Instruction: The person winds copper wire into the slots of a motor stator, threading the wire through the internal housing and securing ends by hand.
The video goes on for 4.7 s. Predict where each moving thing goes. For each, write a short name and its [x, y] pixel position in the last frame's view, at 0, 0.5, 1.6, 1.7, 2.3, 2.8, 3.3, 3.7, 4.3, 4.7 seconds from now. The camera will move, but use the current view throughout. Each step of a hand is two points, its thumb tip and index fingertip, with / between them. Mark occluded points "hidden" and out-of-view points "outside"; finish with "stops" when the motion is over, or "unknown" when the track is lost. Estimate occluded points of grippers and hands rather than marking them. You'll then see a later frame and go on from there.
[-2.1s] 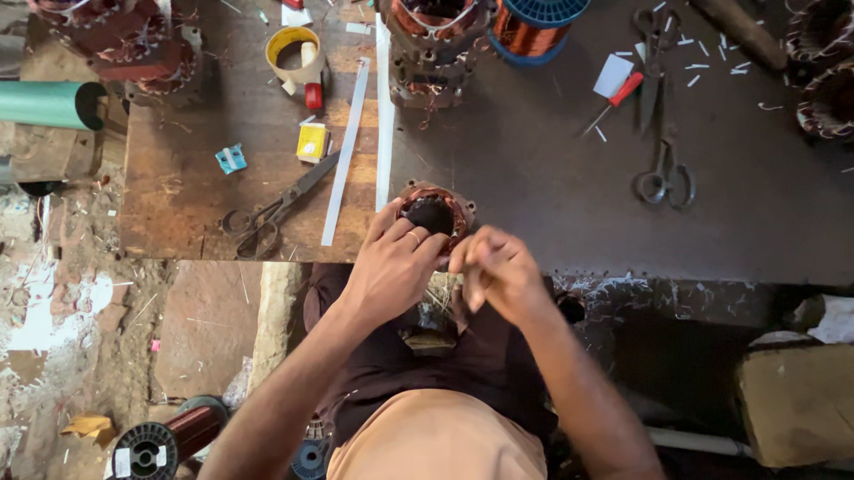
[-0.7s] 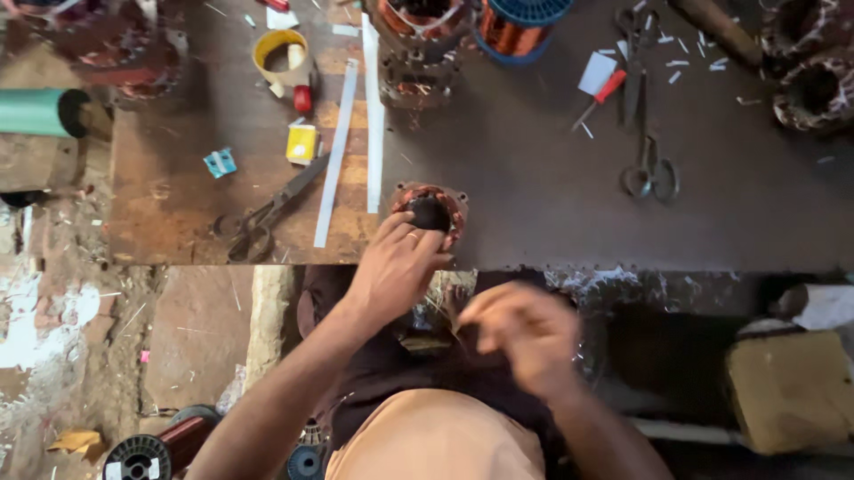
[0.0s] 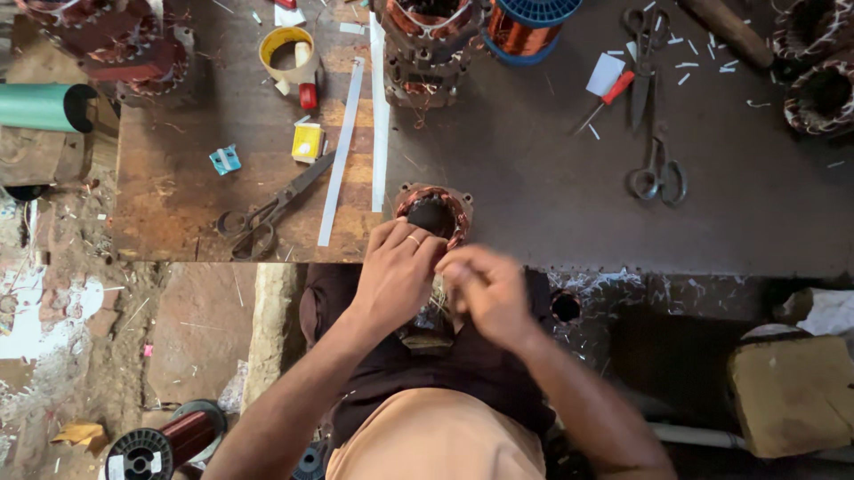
left hand: [434, 263]/[442, 247] [446, 267]/[459, 249] [457, 277]/[466, 254] [461, 285]/[475, 261] [412, 253]/[412, 239] [465, 284]/[452, 209] [455, 278]/[463, 214] [449, 279]/[459, 215] [440, 272]/[451, 215] [427, 271]/[432, 208]
right hand: [454, 271]/[446, 274] [503, 285]/[489, 284] [481, 305]/[466, 300] [506, 290]/[492, 285] [499, 241]/[505, 238] [476, 247]/[477, 227] [471, 255]/[473, 234] [475, 258]/[477, 247] [468, 272]/[467, 259] [469, 329]/[469, 322]

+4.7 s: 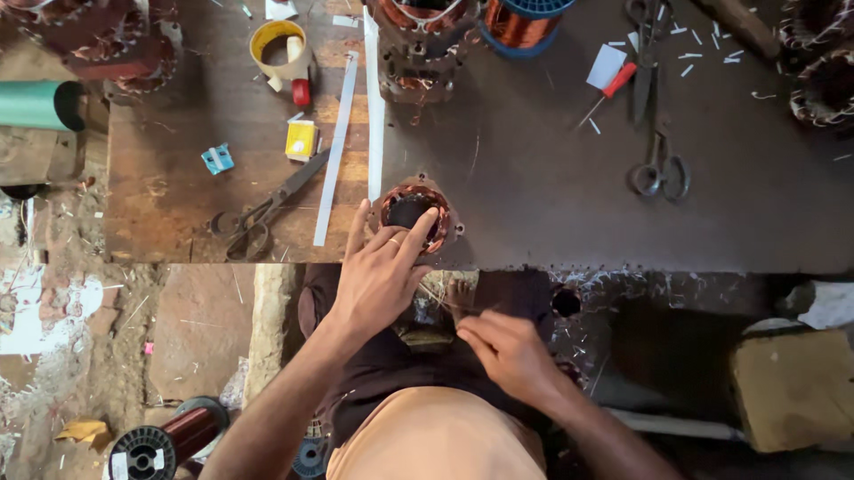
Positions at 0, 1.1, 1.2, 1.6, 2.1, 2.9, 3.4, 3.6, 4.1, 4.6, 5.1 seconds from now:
left hand: [425, 271]/[429, 207] [432, 265]/[427, 211] [432, 263]/[429, 208] [442, 259]/[428, 212] [438, 260]/[443, 214] [449, 244]/[452, 235] [451, 245]/[435, 233] [449, 253]/[442, 240] [433, 263]/[441, 231] [440, 264]/[431, 256] [439, 273]/[454, 255]
right hand: [470, 329]/[470, 321] [477, 253]/[472, 256] [456, 267]/[456, 263] [497, 229]/[488, 235] [491, 289]/[487, 291] [475, 287]/[497, 254] [482, 211]/[474, 211] [484, 212]/[473, 219] [487, 239]/[478, 239] [535, 214]/[530, 218] [492, 297]/[485, 296]

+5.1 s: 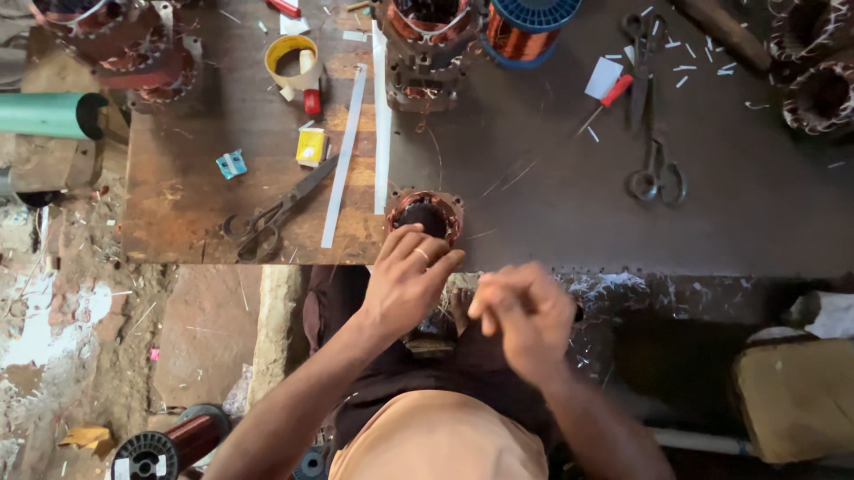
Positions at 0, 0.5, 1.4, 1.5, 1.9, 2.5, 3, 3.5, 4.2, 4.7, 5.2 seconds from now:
left hand: [440, 267]/[455, 249] [440, 257]/[433, 228] [432, 252]/[445, 239] [439, 251]/[442, 233] [443, 258]/[434, 251] [432, 230]/[435, 224] [456, 274]/[467, 239] [429, 204]/[431, 219] [330, 242]/[309, 197] [437, 251]/[446, 237] [415, 284]/[434, 262]
right hand: [491, 288]/[485, 286] [475, 232]/[463, 235] [454, 257]/[444, 245] [460, 243]/[450, 245] [513, 206]/[505, 210] [486, 243]/[469, 226] [483, 261]/[469, 260] [420, 280]/[420, 249] [383, 278]/[375, 246] [454, 169]/[440, 180] [393, 167]/[398, 163]

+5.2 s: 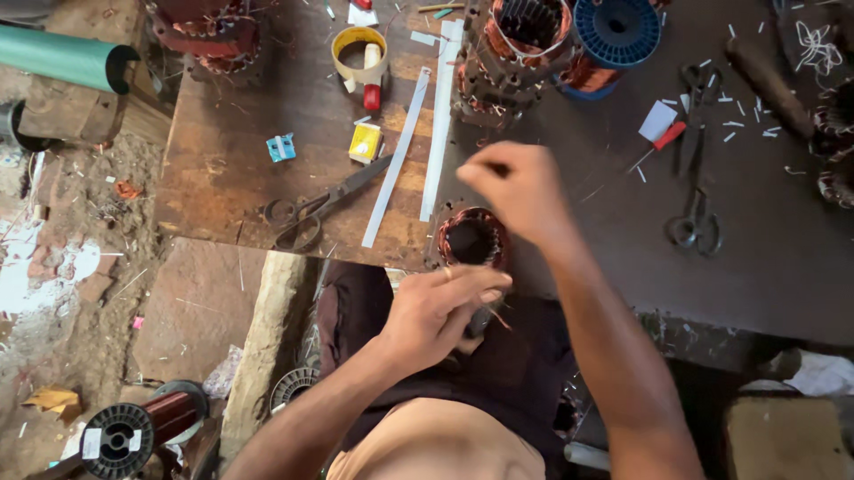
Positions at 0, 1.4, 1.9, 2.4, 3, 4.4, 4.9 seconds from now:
motor stator with copper windings: [472, 241] [472, 241] [473, 244] [483, 244] [490, 238] [507, 239] [510, 241]
white insulation paper strip: hidden hidden hidden hidden [415, 207] [548, 224] [543, 225]
left hand: [477, 294]/[504, 276] [323, 210]/[328, 220] [461, 292]/[426, 228] [396, 242]/[399, 230] [406, 275]/[402, 247] [496, 312]/[488, 194] [490, 297]/[517, 202]
right hand: [463, 170]/[466, 165] [537, 257]/[533, 255] [592, 279]/[585, 274] [535, 280]/[531, 264] [541, 272]/[540, 258] [558, 235]/[558, 221] [553, 235]/[553, 219]

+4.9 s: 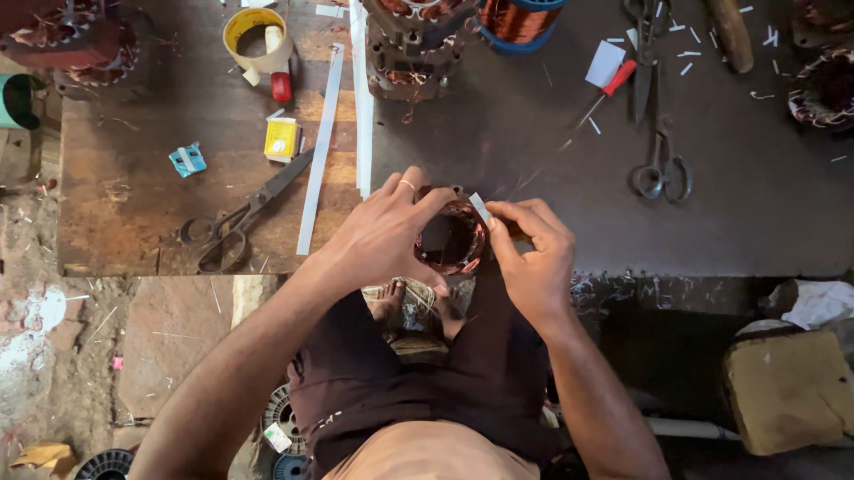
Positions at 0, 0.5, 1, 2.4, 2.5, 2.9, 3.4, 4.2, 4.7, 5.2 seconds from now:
motor stator with copper windings: [448, 233] [445, 234] [444, 233] [459, 237] [457, 237] [466, 241] [472, 242] [466, 237] [472, 236] [475, 240]
white insulation paper strip: [482, 209] [470, 207] [466, 204] hidden hidden [508, 252] [470, 321] [523, 315] [516, 307] [509, 299]
left hand: [438, 296]/[452, 189] [438, 295]/[455, 194] [435, 293]/[463, 187] [444, 295]/[420, 176] [444, 299]/[438, 179] [473, 279]/[474, 194] [474, 276]/[473, 184] [458, 291]/[466, 197] [473, 291]/[464, 190] [486, 210]/[489, 199]
right hand: [494, 218]/[491, 201] [480, 218]/[478, 200] [483, 218]/[475, 198] [506, 238]/[495, 216] [506, 235]/[493, 213] [508, 227]/[497, 210] [490, 275]/[500, 215] [507, 240]/[503, 225] [518, 236]/[508, 213] [514, 255]/[507, 218]

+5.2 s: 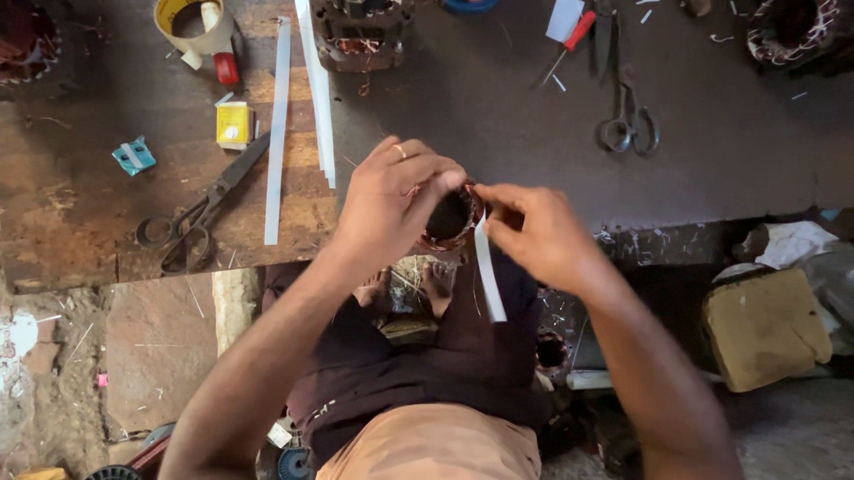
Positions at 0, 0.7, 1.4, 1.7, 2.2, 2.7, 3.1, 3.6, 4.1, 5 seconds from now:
motor stator with copper windings: [446, 213] [444, 217] [440, 205] [438, 203] [441, 207] [445, 207] [447, 212] [425, 204] stops
white insulation paper strip: [488, 271] [465, 282] hidden hidden hidden [492, 242] [462, 255] hidden hidden [460, 226]
left hand: [453, 181]/[456, 169] [453, 250]/[461, 164] [427, 260]/[439, 159] [430, 257]/[437, 159] [445, 260]/[438, 157] [456, 178]/[453, 172] [439, 262]/[470, 173] [428, 258]/[432, 162] [450, 246]/[433, 164] [454, 250]/[433, 160]
right hand: [488, 225]/[479, 188] [477, 245]/[477, 191] [481, 193]/[482, 174] [479, 200]/[476, 185] [488, 201]/[474, 180] [493, 209]/[478, 180] [474, 239]/[478, 185] [463, 214]/[460, 199] [470, 207]/[463, 186] [467, 205]/[464, 191]

